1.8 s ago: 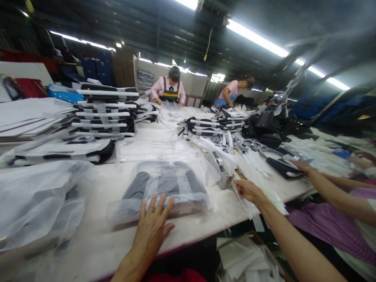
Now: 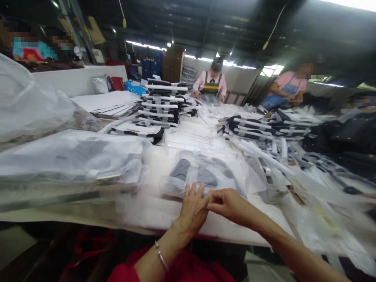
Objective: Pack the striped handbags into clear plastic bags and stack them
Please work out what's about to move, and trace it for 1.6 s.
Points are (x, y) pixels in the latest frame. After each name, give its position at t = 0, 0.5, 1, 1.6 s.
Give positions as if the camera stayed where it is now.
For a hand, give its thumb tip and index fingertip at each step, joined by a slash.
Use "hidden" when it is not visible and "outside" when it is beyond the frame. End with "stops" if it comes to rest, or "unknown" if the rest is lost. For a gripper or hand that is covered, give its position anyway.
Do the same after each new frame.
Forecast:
piece of clear tape: (208, 204) (220, 199) (179, 189) (178, 174)
right hand: (213, 207)/(214, 212) (226, 196)/(230, 202) (186, 198)/(177, 191) (181, 180)/(179, 171)

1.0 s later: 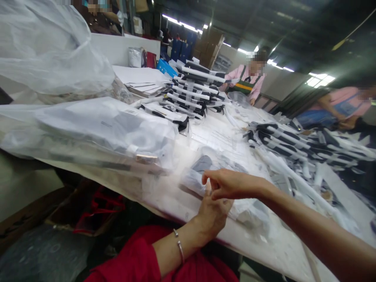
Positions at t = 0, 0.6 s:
piece of clear tape: (207, 186) (200, 169)
right hand: (215, 198)/(204, 188) (202, 175)/(201, 165)

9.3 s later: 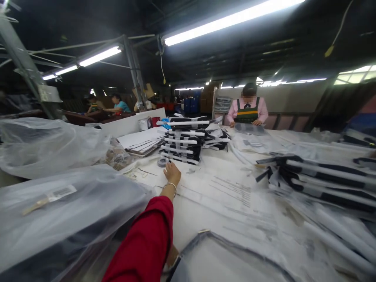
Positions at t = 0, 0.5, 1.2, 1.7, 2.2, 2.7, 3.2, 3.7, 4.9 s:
coiled gray strap: (163, 162) (164, 161) outside outside outside outside (222, 275) (216, 271) (212, 270)
left hand: (181, 165)/(176, 161) (180, 161)/(176, 157) outside outside (220, 252)/(223, 252) outside (208, 236)/(217, 227) (208, 235)/(213, 239) (211, 251)/(215, 247)

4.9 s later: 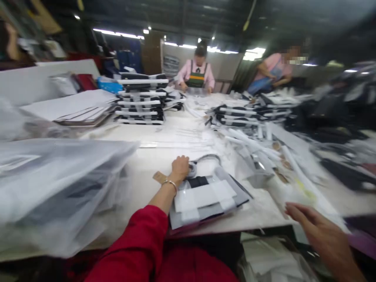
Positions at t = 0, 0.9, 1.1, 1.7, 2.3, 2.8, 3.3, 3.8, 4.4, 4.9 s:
narrow paper strip: hidden hidden hidden hidden (289, 196) (248, 189) (245, 201) (235, 181) (222, 168) (197, 153)
left hand: (188, 164)/(189, 163) (190, 163)/(188, 162) (190, 162)/(188, 162) (190, 163)/(188, 162) (189, 162)/(188, 161) (243, 179)/(246, 177) (250, 192)/(252, 191) (245, 179)/(240, 179) (228, 171)/(226, 176) (190, 160)/(190, 154)

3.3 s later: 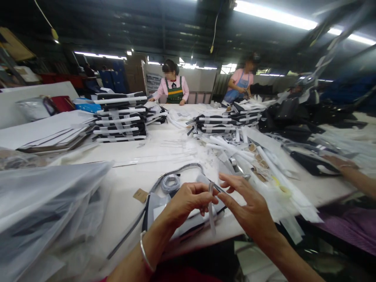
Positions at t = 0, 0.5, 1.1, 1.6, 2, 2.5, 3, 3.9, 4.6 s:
coiled gray strap: (171, 184) (171, 184) (171, 184) (171, 184) (170, 185) (169, 179) (168, 180) (164, 179) (166, 184)
narrow paper strip: (211, 208) (205, 189) (193, 177) (175, 166) (175, 183) (171, 180) (168, 174) (163, 171) (164, 172)
left hand: (214, 197)/(218, 197) (211, 185)/(211, 186) (197, 180)/(198, 185) (169, 173)/(169, 167) (165, 180)/(168, 176) (163, 176)/(165, 173) (164, 175)/(167, 173) (165, 169)/(164, 176) (167, 173)/(165, 175)
right hand: (220, 194)/(219, 177) (266, 182)/(265, 180) (193, 180)/(189, 168) (181, 160)/(183, 160) (179, 183)/(176, 185) (176, 183)/(175, 185) (170, 175)/(168, 178) (168, 175)/(163, 174) (169, 176)/(165, 179)

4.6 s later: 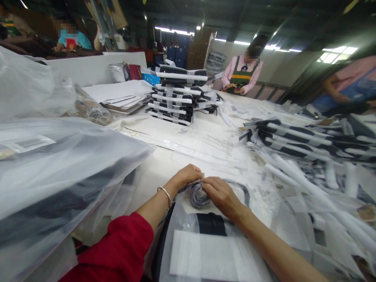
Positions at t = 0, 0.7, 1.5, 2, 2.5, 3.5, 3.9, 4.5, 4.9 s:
narrow paper strip: (201, 178) (203, 185) (207, 194) hidden hidden hidden hidden hidden hidden
piece of clear tape: hidden hidden hidden hidden hidden hidden outside (207, 191) (205, 191)
left hand: (203, 179)/(200, 180) (203, 178)/(201, 184) (205, 191)/(203, 187) (204, 188)/(201, 186) (207, 185)/(202, 184) unknown
right hand: (206, 189)/(201, 189) (205, 183)/(205, 178) (207, 189)/(208, 189) (207, 189)/(201, 187) (211, 188)/(205, 189) (372, 274)/(361, 271) outside (210, 196)/(217, 195) (207, 190)/(216, 198)

